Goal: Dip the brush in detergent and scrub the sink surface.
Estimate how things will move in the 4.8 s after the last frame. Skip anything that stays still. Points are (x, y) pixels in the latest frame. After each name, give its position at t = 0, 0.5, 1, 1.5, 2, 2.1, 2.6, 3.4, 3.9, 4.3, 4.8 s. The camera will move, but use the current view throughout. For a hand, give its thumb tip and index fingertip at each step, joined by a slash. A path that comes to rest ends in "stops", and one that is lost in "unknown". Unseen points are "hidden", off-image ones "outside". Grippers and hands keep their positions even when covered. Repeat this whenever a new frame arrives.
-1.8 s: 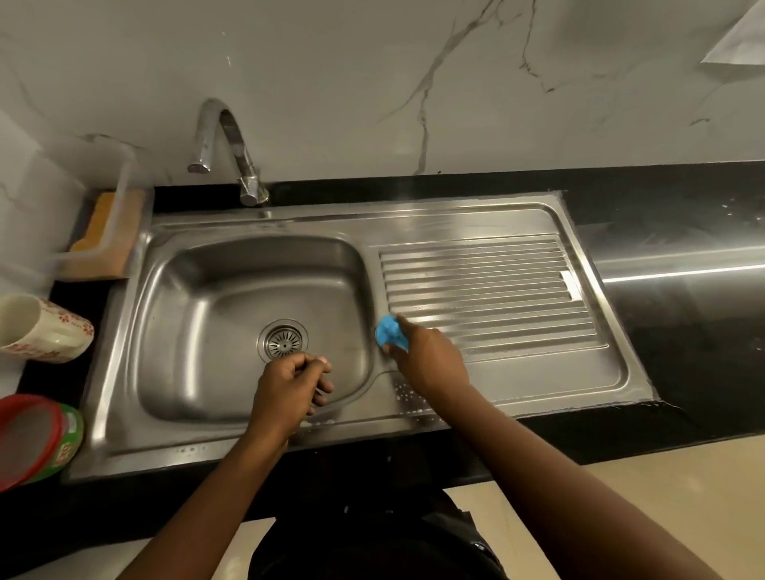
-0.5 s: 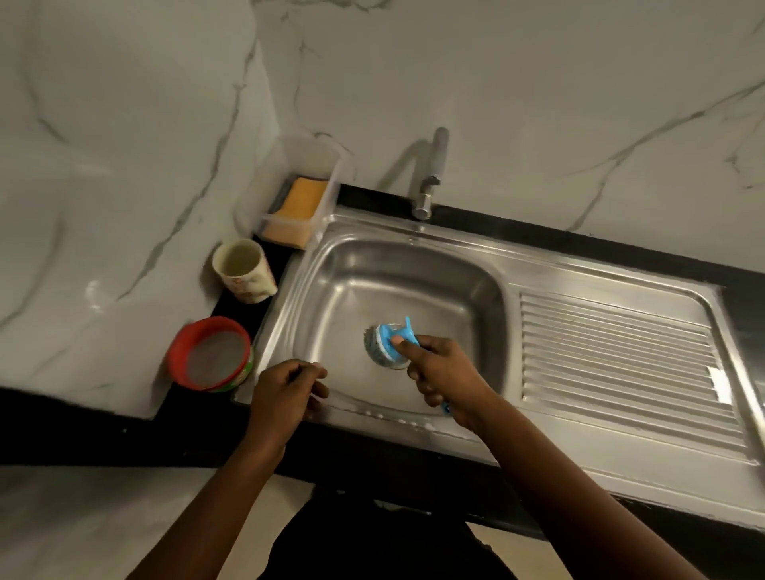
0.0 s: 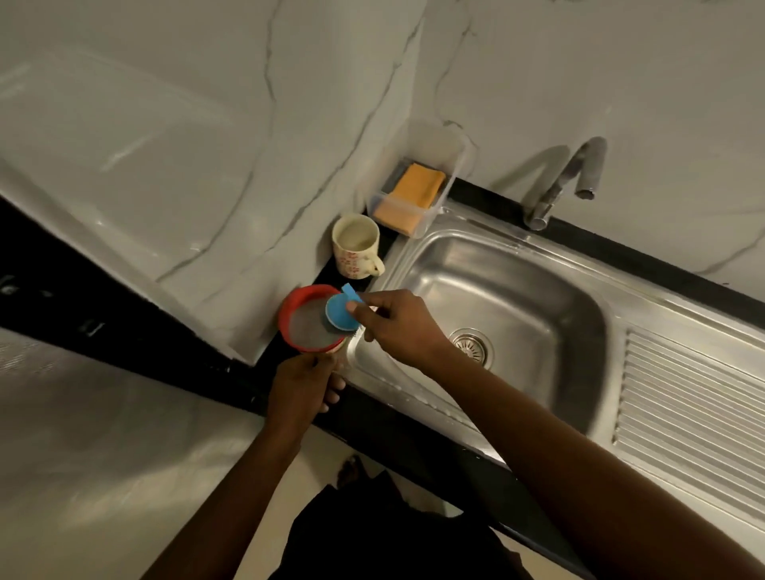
blue dish brush: (344, 311) (314, 327) (310, 321) (313, 319) (468, 313) (525, 318) (748, 377) outside (721, 385) outside outside
left hand: (329, 356)/(339, 372) (310, 356)/(324, 363) (308, 353)/(325, 360) (310, 352)/(326, 360) (422, 353)/(431, 365) (470, 353)/(477, 365) (656, 385)/(659, 398) (642, 392)/(644, 407) (646, 397)/(646, 410) (669, 411)/(671, 420) (693, 415)/(695, 426)
right hand: (356, 299)/(350, 301) (316, 322)/(324, 320) (309, 314)/(324, 313) (315, 314)/(325, 312) (492, 297)/(477, 313) (557, 306)/(537, 321) outside/(761, 386) outside (721, 390)/(722, 381) outside outside

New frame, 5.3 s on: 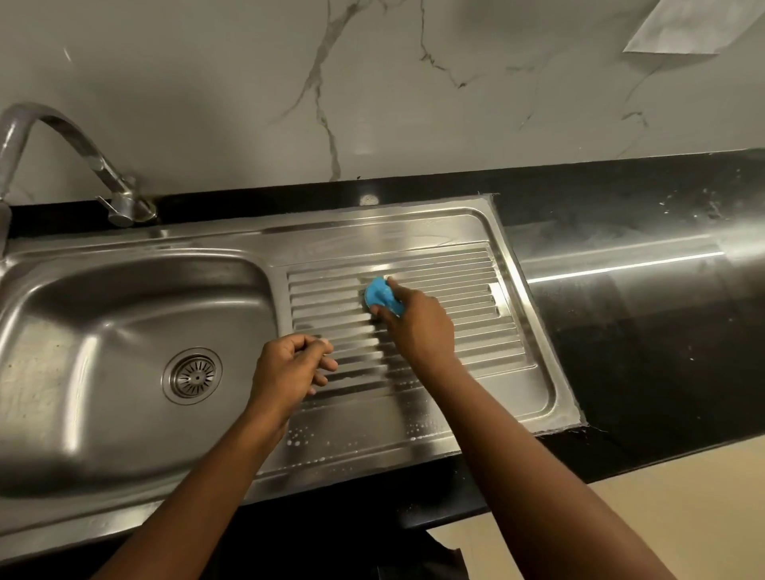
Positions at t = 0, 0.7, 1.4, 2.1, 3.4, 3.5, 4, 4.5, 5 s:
blue dish brush: (381, 295) (449, 261) (480, 249) (430, 256) (341, 268) (292, 276) (484, 241) (306, 256) (451, 240)
left hand: (324, 341)/(332, 349) (325, 334)/(334, 343) (314, 336)/(324, 345) (302, 338)/(311, 347) (288, 342)/(298, 350) (281, 341)/(292, 350) (294, 337)/(301, 344) (285, 322)/(295, 330) (288, 320)/(297, 328)
right hand: (375, 302)/(391, 276) (442, 270)/(449, 267) (472, 257)/(482, 255) (423, 268)/(432, 261) (335, 277)/(343, 266) (291, 287)/(303, 265) (472, 253)/(486, 251) (302, 269)/(317, 258) (444, 253)/(464, 250)

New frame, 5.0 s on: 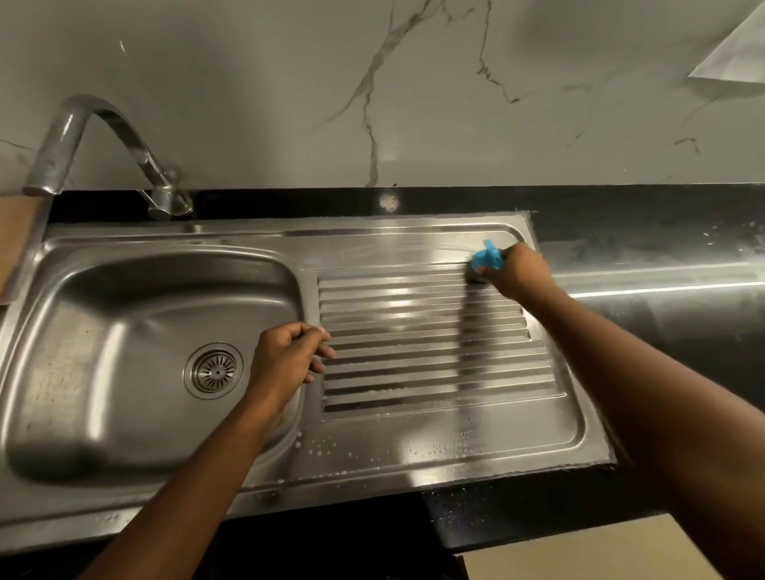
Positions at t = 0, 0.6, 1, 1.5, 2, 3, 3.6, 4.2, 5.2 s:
blue dish brush: (486, 258) (289, 268) (431, 256) (327, 264) (510, 258) (431, 267) (322, 286) (491, 289) (466, 316)
left hand: (320, 331)/(329, 339) (294, 331)/(305, 343) (320, 336)/(328, 345) (312, 338)/(322, 347) (337, 341)/(345, 349) (297, 357)/(306, 367) (300, 358)/(310, 368) (317, 363)/(324, 371) (328, 370)/(335, 376)
right hand: (479, 271)/(498, 269) (294, 281)/(304, 265) (424, 268)/(447, 259) (328, 278)/(343, 262) (501, 266)/(522, 267) (422, 277)/(436, 271) (320, 298)/(332, 281) (481, 300)/(491, 294) (459, 327)/(468, 318)

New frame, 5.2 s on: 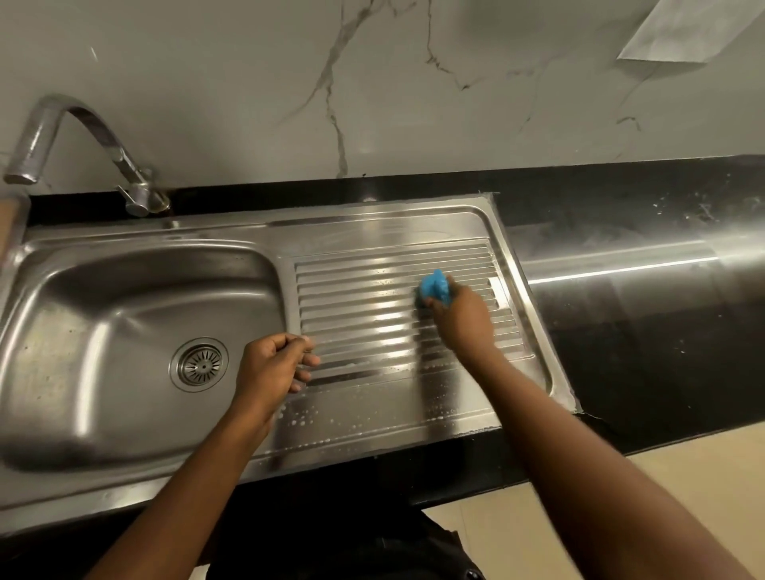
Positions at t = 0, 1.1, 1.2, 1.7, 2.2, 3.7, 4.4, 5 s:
blue dish brush: (435, 287) (376, 312) (324, 326) (230, 337) outside outside (71, 318) (406, 224)
left hand: (307, 342)/(313, 348) (296, 357)/(305, 363) (284, 357)/(294, 365) (157, 380)/(170, 385) outside outside (54, 399)/(82, 415) (301, 302)/(316, 319)
right hand: (429, 298)/(438, 290) (372, 322)/(384, 298) (324, 338)/(335, 309) (226, 336)/(233, 337) outside outside (78, 312)/(91, 316) (415, 226)/(416, 229)

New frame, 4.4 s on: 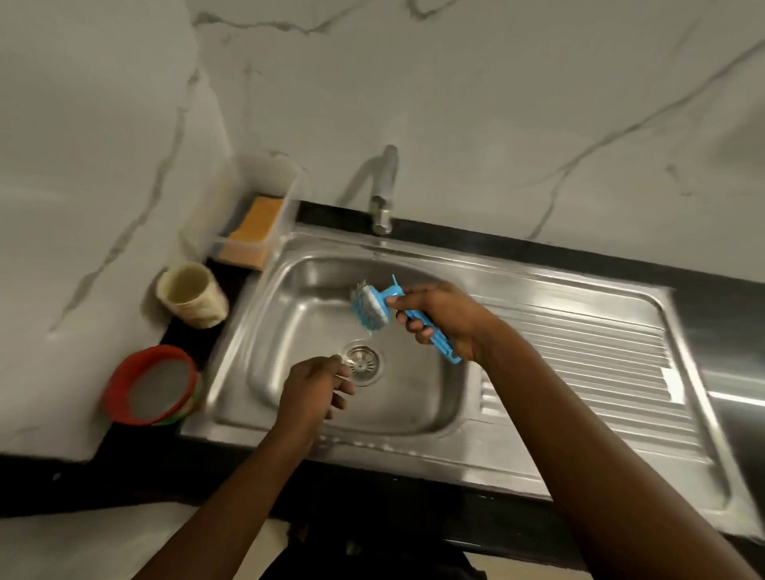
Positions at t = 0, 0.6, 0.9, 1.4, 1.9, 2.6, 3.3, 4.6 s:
blue dish brush: (380, 303) (616, 300) (603, 298) (588, 287) (495, 268) (581, 278) (663, 305) (665, 303)
left hand: (341, 357)/(348, 376) (521, 341)/(529, 359) (514, 340)/(522, 359) (503, 337)/(510, 352) (500, 336)/(507, 350) (513, 341)/(520, 354) (529, 347)/(536, 361) (527, 341)/(535, 354)
right hand: (393, 301)/(387, 305) (629, 304)/(621, 306) (595, 299)/(605, 295) (578, 290)/(582, 287) (492, 274)/(494, 268) (575, 282)/(581, 282) (661, 303)/(673, 308) (659, 302)/(672, 301)

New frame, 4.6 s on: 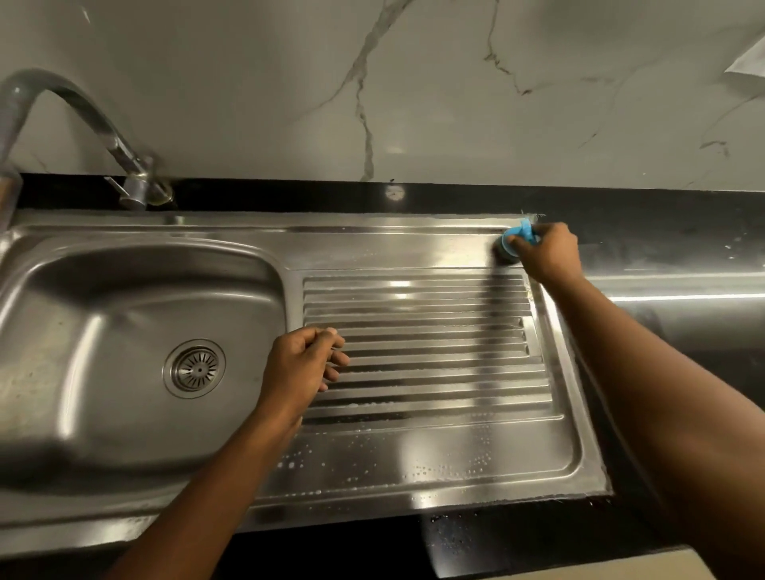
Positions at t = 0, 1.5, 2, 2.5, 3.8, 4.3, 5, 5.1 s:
blue dish brush: (518, 238) (329, 258) (234, 227) (229, 235) (221, 233) (96, 237) outside outside
clear plastic container with orange cloth: (8, 201) (8, 201) (8, 201) (8, 201) (8, 201) (8, 201) outside outside
left hand: (330, 331)/(343, 344) (193, 350)/(207, 365) (144, 356)/(161, 366) (101, 353)/(117, 367) (55, 360)/(73, 373) outside outside outside
right hand: (508, 239)/(527, 233) (317, 263)/(336, 254) (224, 233)/(241, 226) (217, 239)/(235, 232) (206, 238)/(235, 221) (85, 246)/(101, 227) outside outside

